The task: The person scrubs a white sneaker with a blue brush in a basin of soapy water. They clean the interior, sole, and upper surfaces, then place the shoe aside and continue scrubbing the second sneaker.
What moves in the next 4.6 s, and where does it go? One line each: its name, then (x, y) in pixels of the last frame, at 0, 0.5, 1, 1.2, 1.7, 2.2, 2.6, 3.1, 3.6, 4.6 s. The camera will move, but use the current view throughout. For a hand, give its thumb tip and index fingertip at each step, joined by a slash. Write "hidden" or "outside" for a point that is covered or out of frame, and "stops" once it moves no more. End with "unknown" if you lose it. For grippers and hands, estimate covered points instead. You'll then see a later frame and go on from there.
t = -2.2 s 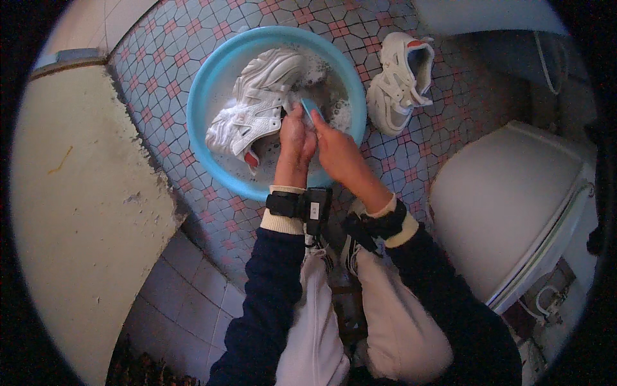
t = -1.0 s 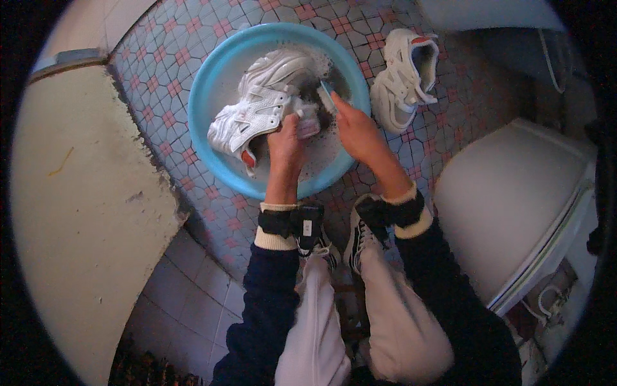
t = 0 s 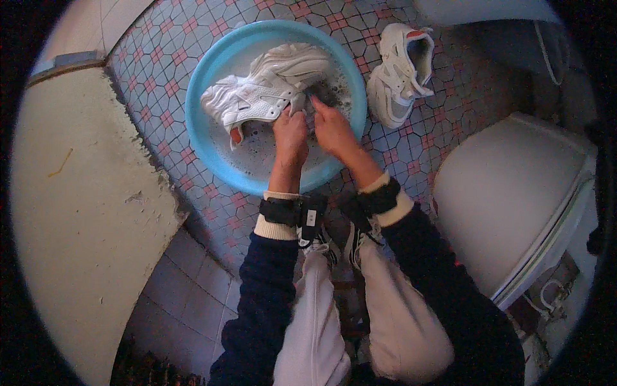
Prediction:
white sneaker with red heel: (264, 91) (265, 87) (263, 87) (265, 89) (264, 89) (265, 89) (263, 89) (262, 91) (265, 90) (264, 105)
blue scrub brush: (309, 100) (311, 96) (311, 94) (315, 105) (315, 107) (318, 109) (318, 95) (319, 98) (316, 97) (300, 80)
left hand: (302, 112)/(305, 101) (306, 118)/(310, 102) (307, 116)/(310, 99) (307, 114)/(310, 98) (308, 117)/(310, 97) (305, 116)/(307, 97) (305, 118)/(308, 100) (303, 116)/(306, 99) (305, 116)/(305, 99) (272, 114)/(279, 108)
right hand: (319, 116)/(314, 97) (315, 103)/(313, 88) (313, 100)/(310, 88) (321, 116)/(318, 101) (322, 113)/(320, 97) (324, 117)/(320, 102) (320, 109)/(319, 95) (323, 109)/(320, 97) (321, 107)/(316, 94) (312, 121)/(308, 77)

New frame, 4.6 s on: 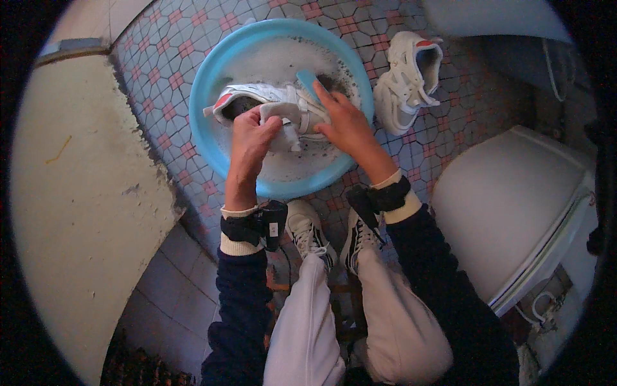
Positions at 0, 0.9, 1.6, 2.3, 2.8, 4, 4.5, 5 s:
white sneaker with red heel: (272, 108) (259, 109) (262, 112) (262, 116) (269, 111) (266, 112) (267, 107) (261, 102)
blue scrub brush: (309, 85) hidden (296, 90) (300, 108) (294, 106) (273, 78) (278, 86) (275, 84)
left hand: (280, 119)/(288, 113) (288, 86)/(290, 81) (262, 97)/(280, 96) (254, 101)/(277, 93) (256, 103)/(276, 92) (260, 107)/(272, 95) (257, 107)/(271, 93) (252, 105)/(259, 92)
right hand: (319, 128)/(319, 83) (316, 110)/(311, 88) (307, 109)/(297, 90) (310, 123)/(304, 105) (310, 126)/(297, 106) (294, 101)/(281, 82) (301, 108)/(286, 87) (294, 103)/(285, 85)

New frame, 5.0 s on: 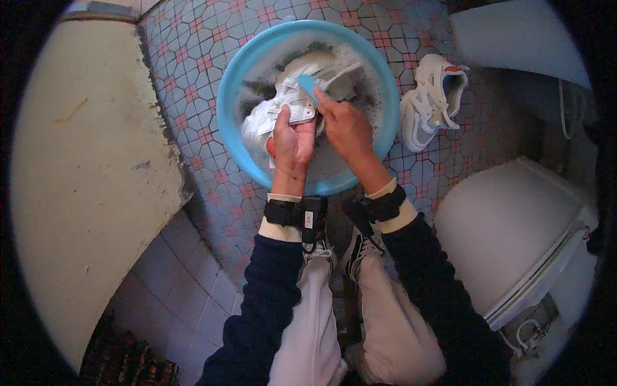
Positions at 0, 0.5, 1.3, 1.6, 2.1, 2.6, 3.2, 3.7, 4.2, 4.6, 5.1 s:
white sneaker with red heel: (291, 101) (289, 98) (299, 108) (294, 110) (282, 116) (301, 116) (296, 129) (296, 129) (296, 139) (295, 138) (291, 135)
blue scrub brush: (309, 88) (301, 109) (314, 101) (325, 110) (322, 95) (330, 107) (334, 99) (310, 100) (304, 107) stops
left hand: (282, 103)/(290, 91) (283, 104)/(294, 94) (302, 104)/(312, 95) (300, 106)/(314, 96) (294, 109)/(304, 104) (316, 114)/(326, 107) (307, 124)/(315, 111) (314, 124)/(319, 111) (312, 126)/(316, 115) (311, 127)/(315, 117) (307, 129)/(311, 117)
right hand: (325, 110)/(319, 90) (317, 125)/(306, 108) (334, 119)/(321, 100) (346, 132)/(328, 108) (334, 121)/(326, 98) (341, 126)/(335, 109) (352, 128)/(342, 106) (332, 126)/(316, 104) (327, 129)/(311, 105) (328, 126)/(318, 110) (327, 126)/(316, 110)

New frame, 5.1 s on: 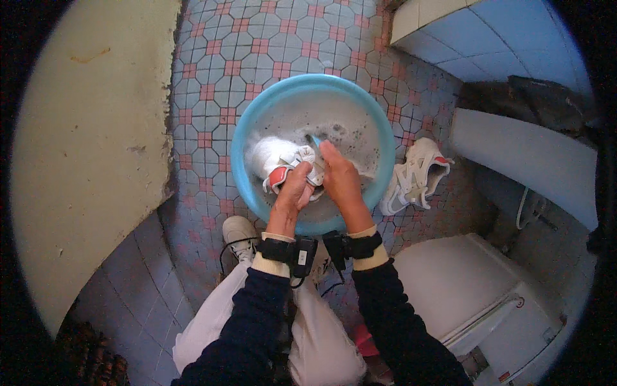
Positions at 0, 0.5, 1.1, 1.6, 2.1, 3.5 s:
blue scrub brush: (315, 143) (317, 138) (322, 156) (340, 135) (321, 160) (337, 157)
left hand: (309, 164)/(313, 154) (310, 162)/(313, 150) (308, 164)/(311, 151) (306, 159)/(314, 150) (301, 150)/(314, 146) (311, 179)/(313, 162)
right hand: (329, 168)/(324, 151) (329, 166)/(326, 145) (332, 184)/(326, 161) (346, 163)/(343, 146) (332, 185)/(328, 167) (348, 185)/(343, 166)

